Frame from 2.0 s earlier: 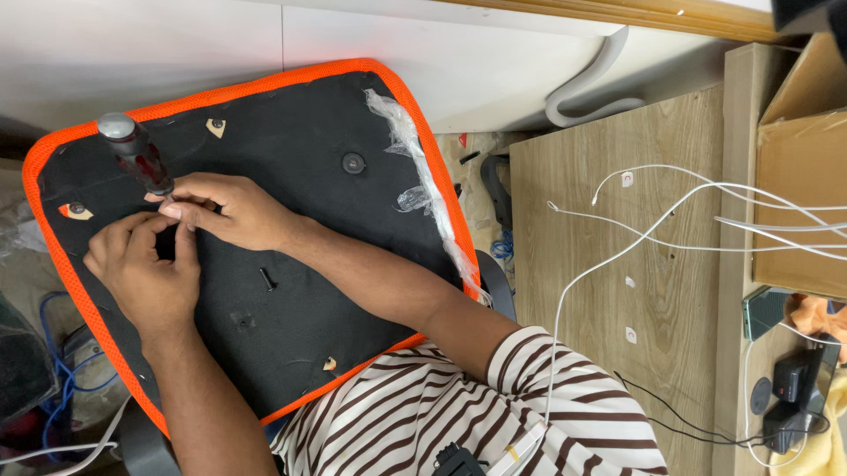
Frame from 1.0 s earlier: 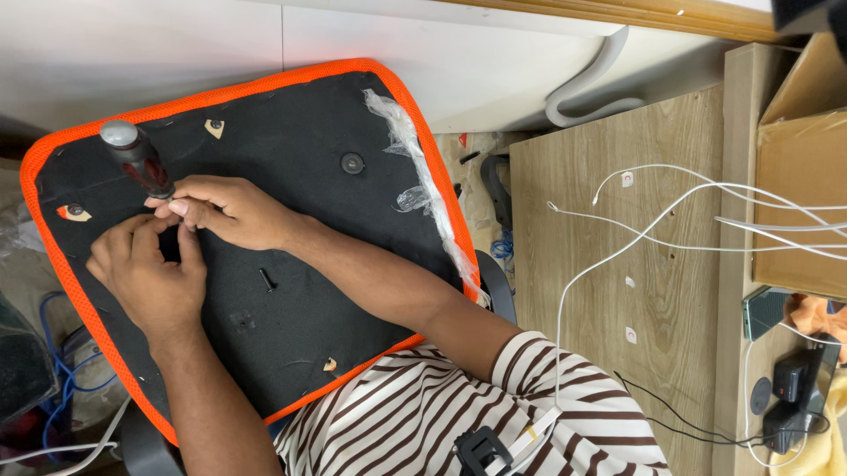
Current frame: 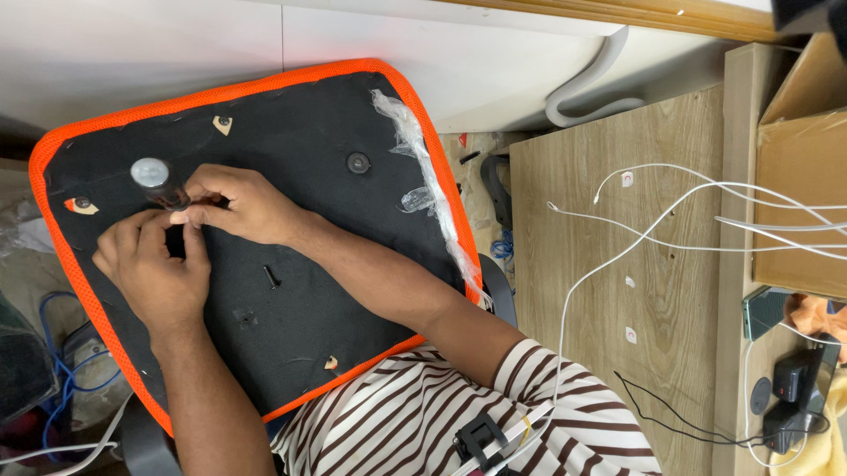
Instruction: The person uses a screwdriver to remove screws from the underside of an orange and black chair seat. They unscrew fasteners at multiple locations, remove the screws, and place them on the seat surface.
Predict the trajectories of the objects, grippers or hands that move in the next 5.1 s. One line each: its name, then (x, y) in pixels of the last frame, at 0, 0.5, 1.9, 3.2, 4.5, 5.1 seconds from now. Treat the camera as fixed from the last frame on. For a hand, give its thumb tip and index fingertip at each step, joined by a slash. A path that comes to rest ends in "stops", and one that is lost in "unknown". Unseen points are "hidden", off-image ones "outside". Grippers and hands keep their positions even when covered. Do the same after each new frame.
red and black screwdriver: (163, 188) (178, 196) (145, 181) (156, 158) (159, 176) (168, 170)
left hand: (191, 232)/(180, 232) (196, 224)/(184, 222) (193, 218)/(181, 212) (193, 223)/(182, 223) stops
right hand: (182, 218)/(189, 208) (193, 215)/(193, 207) (177, 216)/(180, 200) (173, 207)/(184, 194) (170, 211)/(164, 165) (176, 213)/(177, 179)

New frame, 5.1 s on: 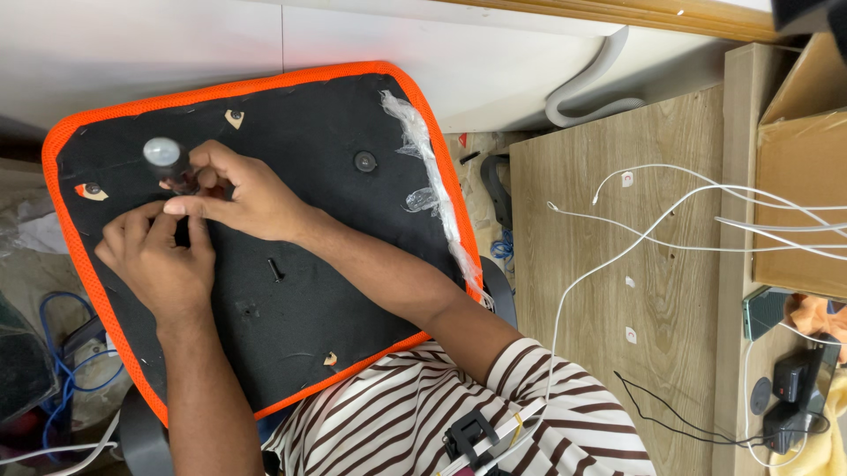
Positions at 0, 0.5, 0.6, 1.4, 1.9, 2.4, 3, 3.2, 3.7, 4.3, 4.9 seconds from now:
red and black screwdriver: (173, 169) (181, 173) (194, 161) (260, 167) (261, 168) (262, 170) (248, 174) (243, 173) (223, 171) (235, 179) (241, 203)
orange and black chair seat: (263, 233) (264, 233) (262, 234) (269, 234) (269, 236) (268, 235) (263, 238) (262, 236) (254, 237) (252, 238) (249, 246)
left hand: (195, 223)/(184, 219) (198, 225)/(186, 225) (197, 227)/(186, 227) (199, 219)/(200, 219) (200, 224)/(194, 215) (199, 224)/(194, 207) (217, 235)/(189, 222) (210, 229)/(188, 218) (198, 238)/(175, 220) (198, 227)/(180, 222) (199, 243)/(170, 243)
right hand: (181, 212)/(181, 178) (194, 205)/(199, 198) (194, 205)/(205, 196) (222, 185)/(218, 175) (224, 192)/(221, 182) (223, 194)/(222, 186) (223, 207)/(220, 196) (219, 207)/(216, 192) (210, 210)/(210, 198) (215, 211)/(211, 197) (215, 226)/(211, 214)

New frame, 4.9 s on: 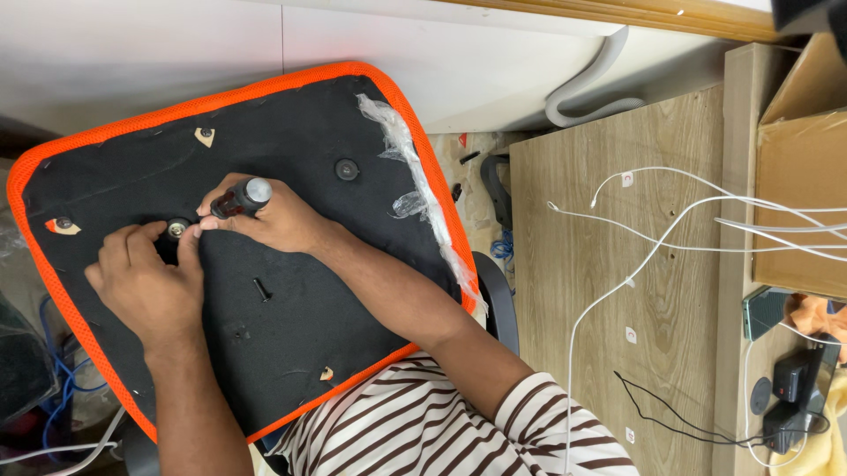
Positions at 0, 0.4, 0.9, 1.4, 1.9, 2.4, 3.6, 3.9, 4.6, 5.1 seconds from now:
red and black screwdriver: (234, 202) (263, 210) (363, 183) (363, 195) (355, 163) (278, 78) (195, 52) (185, 58) (165, 54) (179, 57)
orange and black chair seat: (244, 246) (243, 248) (254, 260) (259, 265) (263, 262) (253, 248) (245, 225) stops
left hand: (193, 244)/(163, 244) (188, 245)/(165, 239) (298, 317)/(268, 286) (261, 280)/(255, 274) (262, 247)/(262, 243) (215, 161)/(198, 196) (206, 106)/(189, 111) (204, 110)/(194, 116) (199, 111)/(193, 115) (196, 110)/(187, 114)
right hand: (208, 226)/(204, 214) (231, 236)/(231, 226) (315, 211)/(311, 209) (318, 227)/(315, 222) (307, 181)/(306, 176) (236, 108)/(232, 98) (196, 92)/(192, 77) (195, 96)/(185, 88) (195, 97)/(191, 63) (189, 96)/(184, 69)

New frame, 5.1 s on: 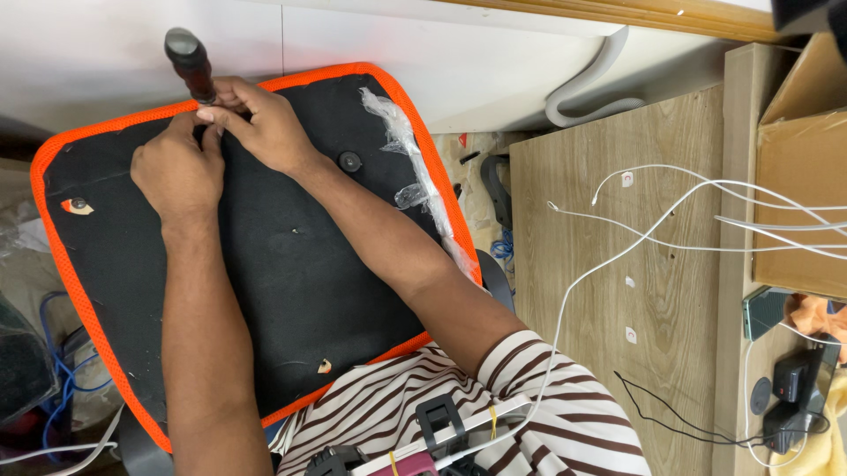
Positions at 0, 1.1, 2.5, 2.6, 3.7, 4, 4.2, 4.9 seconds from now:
red and black screwdriver: (197, 77) (262, 61) (254, 75) (252, 76) (279, 78) (285, 75) (283, 75) (302, 78)
left hand: (211, 126)/(203, 130) (219, 125)/(214, 128) (207, 134)/(204, 141) (209, 128)/(198, 143) (217, 143)/(220, 135) (198, 152)/(205, 138) (201, 143)/(211, 126) (220, 147)/(223, 149)
right hand: (205, 113)/(201, 89) (242, 101)/(231, 81) (245, 125)/(239, 116) (246, 129)/(240, 118) (266, 131)/(260, 117) (267, 123)/(259, 112) (266, 123)/(257, 111) (280, 124)/(271, 109)

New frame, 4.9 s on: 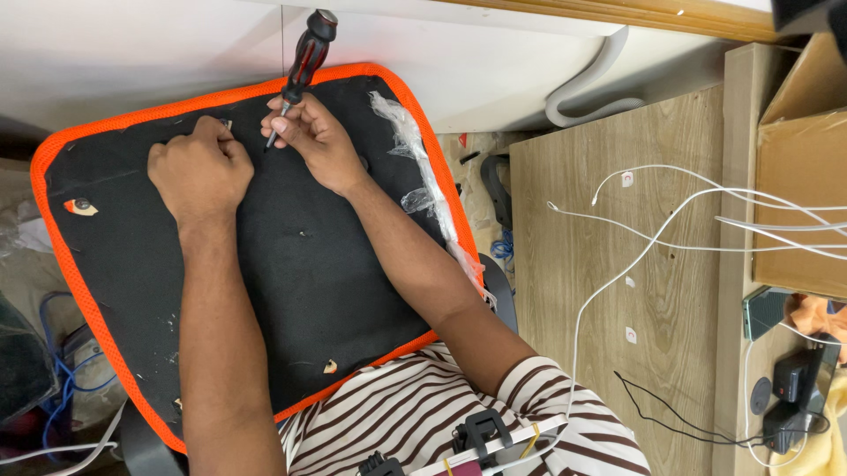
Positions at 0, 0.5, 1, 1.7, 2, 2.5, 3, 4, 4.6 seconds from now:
red and black screwdriver: (302, 74) (296, 69) (295, 68) (285, 66) (294, 65) (296, 65) (301, 70) (340, 81) (337, 73)
orange and black chair seat: (258, 241) (259, 236) (258, 235) (258, 234) (259, 234) (259, 234) (262, 236) (275, 231) (277, 228)
black screw: hidden hidden hidden hidden (220, 117) hidden hidden (247, 109) (247, 111)
left hand: (218, 143)/(221, 145) (233, 114)/(205, 121) (228, 95)/(215, 117) (236, 110)/(222, 117) (232, 116)/(216, 109) (238, 101)/(211, 109) (216, 104)/(210, 112) (259, 115)/(241, 105) (260, 112)/(249, 109)
right hand: (279, 121)/(270, 105) (277, 115)/(267, 100) (274, 110)/(265, 95) (269, 114)/(257, 98) (274, 109)/(264, 93) (274, 107)/(265, 92) (277, 114)/(269, 102) (306, 115)/(302, 104) (303, 109)/(300, 100)

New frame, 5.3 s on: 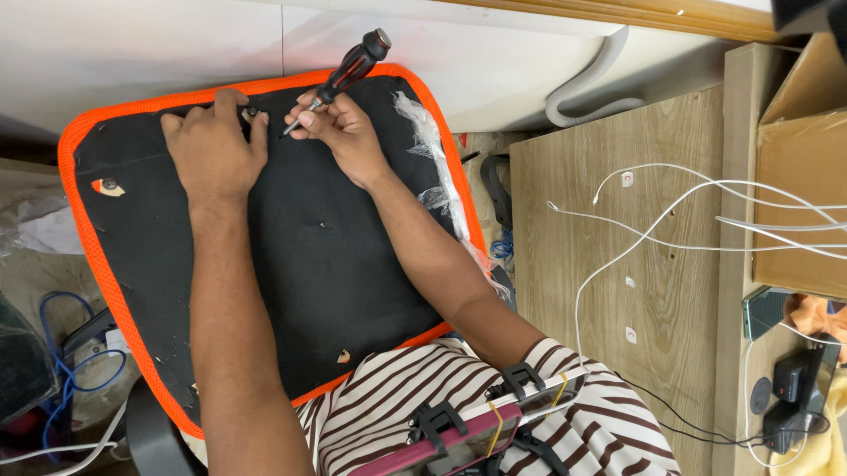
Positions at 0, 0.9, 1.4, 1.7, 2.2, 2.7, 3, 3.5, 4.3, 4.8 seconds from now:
red and black screwdriver: (341, 78) (305, 93) (306, 93) (307, 92) (309, 96) (301, 93) (299, 90) stops
left hand: (256, 118)/(238, 113) (251, 118)/(226, 116) (244, 122)/(230, 122) (242, 122)/(239, 114) (247, 122)/(239, 113) (237, 119)/(231, 116) (236, 119)/(239, 110) (246, 118)/(230, 119) (254, 121)/(230, 113) (242, 117)/(238, 115)
right hand: (305, 114)/(300, 104) (283, 132)/(276, 116) stops

